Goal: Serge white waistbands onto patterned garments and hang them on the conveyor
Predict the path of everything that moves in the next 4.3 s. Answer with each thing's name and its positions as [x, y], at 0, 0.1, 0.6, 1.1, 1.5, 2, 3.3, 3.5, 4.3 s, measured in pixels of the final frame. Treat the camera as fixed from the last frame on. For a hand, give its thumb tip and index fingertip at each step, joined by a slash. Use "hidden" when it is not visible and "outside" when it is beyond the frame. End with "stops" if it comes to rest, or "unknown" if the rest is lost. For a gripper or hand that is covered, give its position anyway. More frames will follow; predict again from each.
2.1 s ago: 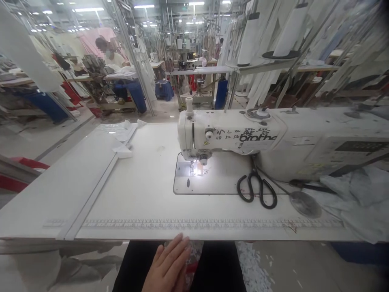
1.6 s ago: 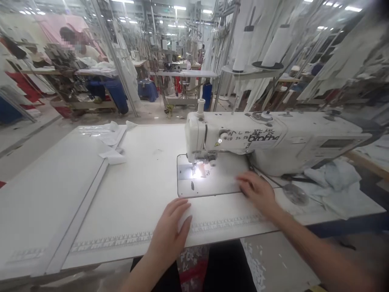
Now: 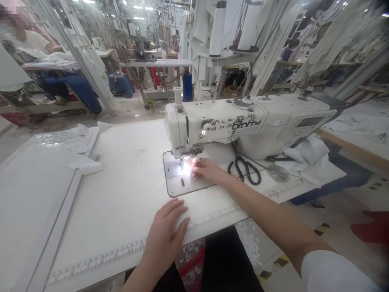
left hand: [185, 219]/[188, 209] [183, 210]/[185, 202] [192, 181]/[194, 186] [186, 178]/[182, 187] [186, 177]/[182, 186] [183, 180]/[176, 188] [180, 190]/[173, 194] [174, 185]/[167, 191] [155, 170]/[152, 176]
right hand: [190, 170]/[196, 168] [194, 174]/[199, 171] [198, 172]/[201, 171] [184, 162]/[190, 165] [184, 159]/[189, 164] [187, 163]/[190, 165] [187, 178]/[186, 177] [185, 179]/[182, 179] [184, 177]/[180, 174]

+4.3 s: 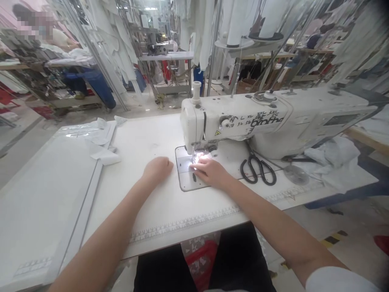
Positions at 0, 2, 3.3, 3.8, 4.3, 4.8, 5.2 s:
pale leopard-patterned garment: hidden hidden [172, 264] outside [110, 270] [132, 256] [160, 235]

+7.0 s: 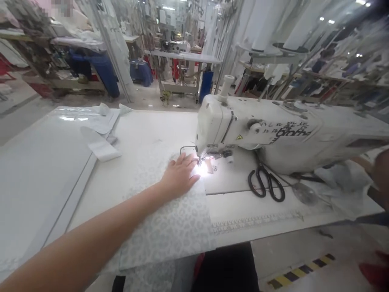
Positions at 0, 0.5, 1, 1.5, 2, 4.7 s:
pale leopard-patterned garment: [167, 227] [173, 220] [170, 222] [161, 226] [159, 226] [183, 213]
left hand: [199, 175]/[198, 161] [199, 174]/[198, 161] [197, 177]/[196, 164] [197, 180]/[190, 162] [197, 179]/[188, 159] unknown

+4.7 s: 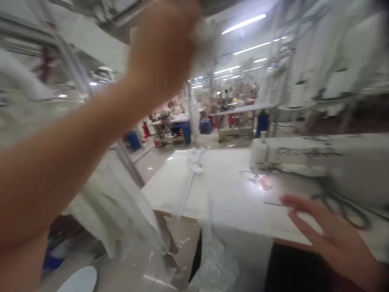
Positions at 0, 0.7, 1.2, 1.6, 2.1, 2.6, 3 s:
white waistband strip: [205, 41] [378, 267] outside outside [313, 291] outside outside
left hand: [180, 44]/[179, 66] [343, 217]/[342, 215] outside/[315, 277] outside [279, 281]/[286, 289] [271, 274]/[273, 279] [325, 290]/[327, 266]
right hand: [292, 218]/[284, 200] outside outside outside outside outside outside

